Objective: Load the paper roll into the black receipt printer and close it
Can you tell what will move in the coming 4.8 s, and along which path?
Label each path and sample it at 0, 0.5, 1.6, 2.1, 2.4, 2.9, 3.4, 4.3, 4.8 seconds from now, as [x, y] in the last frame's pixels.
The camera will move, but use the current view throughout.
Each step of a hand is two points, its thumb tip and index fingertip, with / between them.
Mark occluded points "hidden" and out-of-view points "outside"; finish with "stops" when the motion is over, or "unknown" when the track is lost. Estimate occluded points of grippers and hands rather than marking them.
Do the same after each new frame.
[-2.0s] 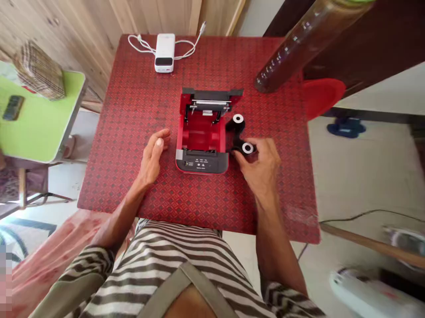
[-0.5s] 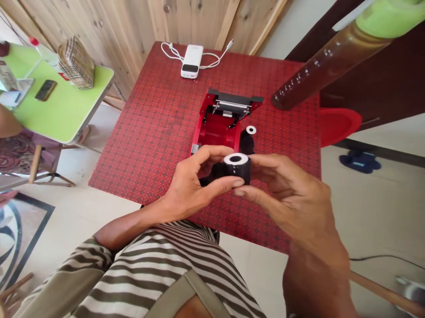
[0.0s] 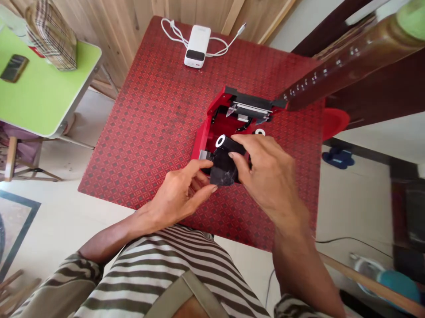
black and red receipt printer: [229, 133] [229, 133] [229, 133] [236, 137] [231, 144] [232, 143] [232, 142] [228, 147] [223, 150]
left hand: [212, 187]/[213, 168] [222, 169]/[216, 172] [222, 160]/[217, 164] [222, 183]/[219, 167] [219, 182]/[220, 168] [218, 184]/[224, 169] [215, 182]/[221, 168] [207, 155]/[203, 131] [203, 155]/[203, 131]
right hand: [235, 152]/[224, 140] [226, 146]/[215, 146] [232, 160]/[224, 166] [288, 110]/[293, 63] [261, 116]/[254, 98] [239, 154]/[224, 148] [241, 161]/[225, 153] [255, 166]/[248, 155] [250, 169]/[239, 159]

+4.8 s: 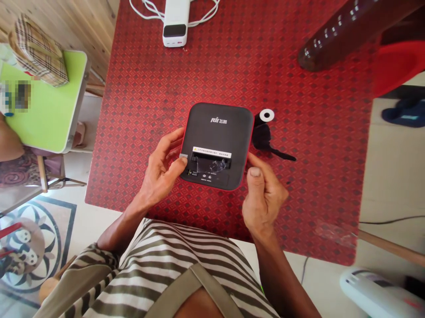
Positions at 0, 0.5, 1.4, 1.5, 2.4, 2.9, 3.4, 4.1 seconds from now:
black and red receipt printer: [217, 146] [214, 147] [215, 146] [215, 146] [215, 138] [217, 133] stops
black paper roll with white end: [212, 140] [212, 140] [212, 140] [212, 140] [212, 140] [206, 138] [211, 138] [275, 170]
left hand: [190, 159]/[188, 130] [186, 162]/[185, 131] [185, 159]/[184, 131] [185, 158]/[184, 130] [184, 161]/[183, 133] [177, 160]/[180, 134] [180, 161]/[185, 135] [177, 160]/[182, 134]
right hand: [250, 167]/[239, 152] [250, 165]/[239, 152] [252, 163]/[236, 155] [251, 164]/[236, 155] [250, 161]/[245, 150] [205, 141]/[201, 143] [211, 143]/[206, 141] [260, 176]/[273, 163]

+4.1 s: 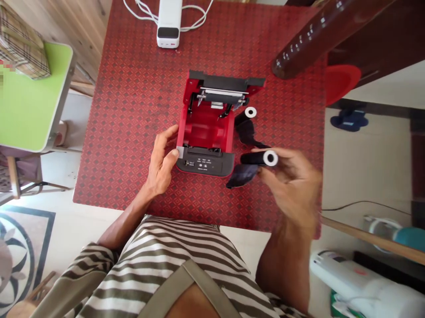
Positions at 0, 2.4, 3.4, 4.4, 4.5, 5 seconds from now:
black paper roll with white end: [260, 158] [239, 164] stops
black paper roll with white end: [247, 115] [226, 144] [200, 133] [203, 136] stops
left hand: [175, 151]/[178, 127] [186, 177]/[191, 164] [195, 152]/[197, 157] [198, 169]/[202, 163] [201, 176]/[202, 164] [202, 177]/[203, 168]
right hand: [248, 165]/[258, 153] [216, 154]/[209, 140] [200, 133]/[195, 139] [215, 165]/[199, 166] [215, 169]/[199, 166] [259, 90]/[257, 43]

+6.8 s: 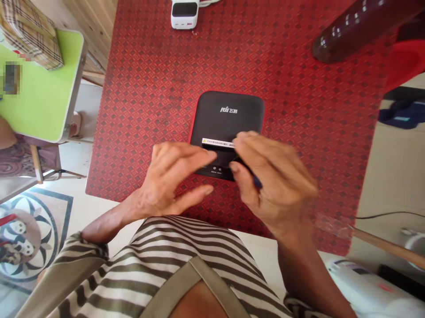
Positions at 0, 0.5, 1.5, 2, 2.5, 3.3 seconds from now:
black and red receipt printer: [227, 133] [227, 133] [227, 137] [228, 127] [229, 124] [229, 124]
black paper roll with white end: [219, 134] [219, 134] [219, 134] [219, 134] [219, 134] [214, 126]
left hand: [211, 182]/[215, 153] [196, 153]/[190, 127] [195, 150]/[191, 125] [195, 150]/[190, 125] [196, 161]/[188, 123] [215, 194]/[189, 123]
right hand: [233, 162]/[227, 136] [267, 164]/[261, 147] [247, 169]/[249, 158] [247, 169]/[249, 157] [228, 136]/[213, 131] [218, 126]/[207, 126]

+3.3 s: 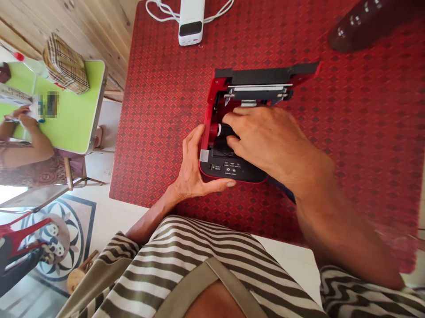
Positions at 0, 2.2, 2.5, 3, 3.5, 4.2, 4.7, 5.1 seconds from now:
black paper roll with white end: hidden hidden [237, 135] [228, 135] [233, 138] stops
black paper roll with white end: [226, 130] [275, 124] stops
left hand: [232, 197]/[201, 128] [224, 203]/[200, 129] [229, 197]/[201, 129] [232, 197]/[201, 130] [234, 193]/[205, 129] [228, 163]/[226, 153] [226, 166]/[228, 164] [227, 183]/[232, 170]

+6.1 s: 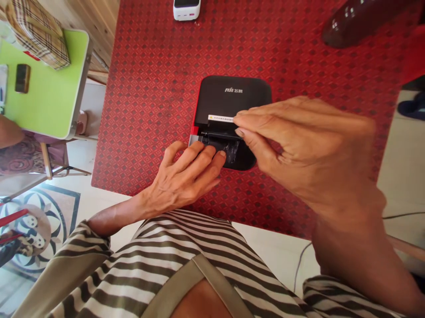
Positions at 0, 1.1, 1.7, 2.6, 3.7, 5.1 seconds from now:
black and red receipt printer: [230, 122] [230, 122] [230, 124] [230, 125] [234, 112] [234, 112]
black paper roll with white end: [223, 123] [223, 123] [223, 123] [223, 123] [223, 123] [232, 121]
left hand: [210, 174]/[224, 157] [213, 176]/[225, 156] [195, 144]/[191, 113] [197, 137]/[198, 110] [199, 146]/[196, 115] [202, 164]/[194, 117]
right hand: [244, 123]/[224, 128] [231, 147]/[215, 137] [262, 156]/[253, 141] [259, 157]/[246, 140] [263, 131]/[247, 120] [234, 126]/[225, 123]

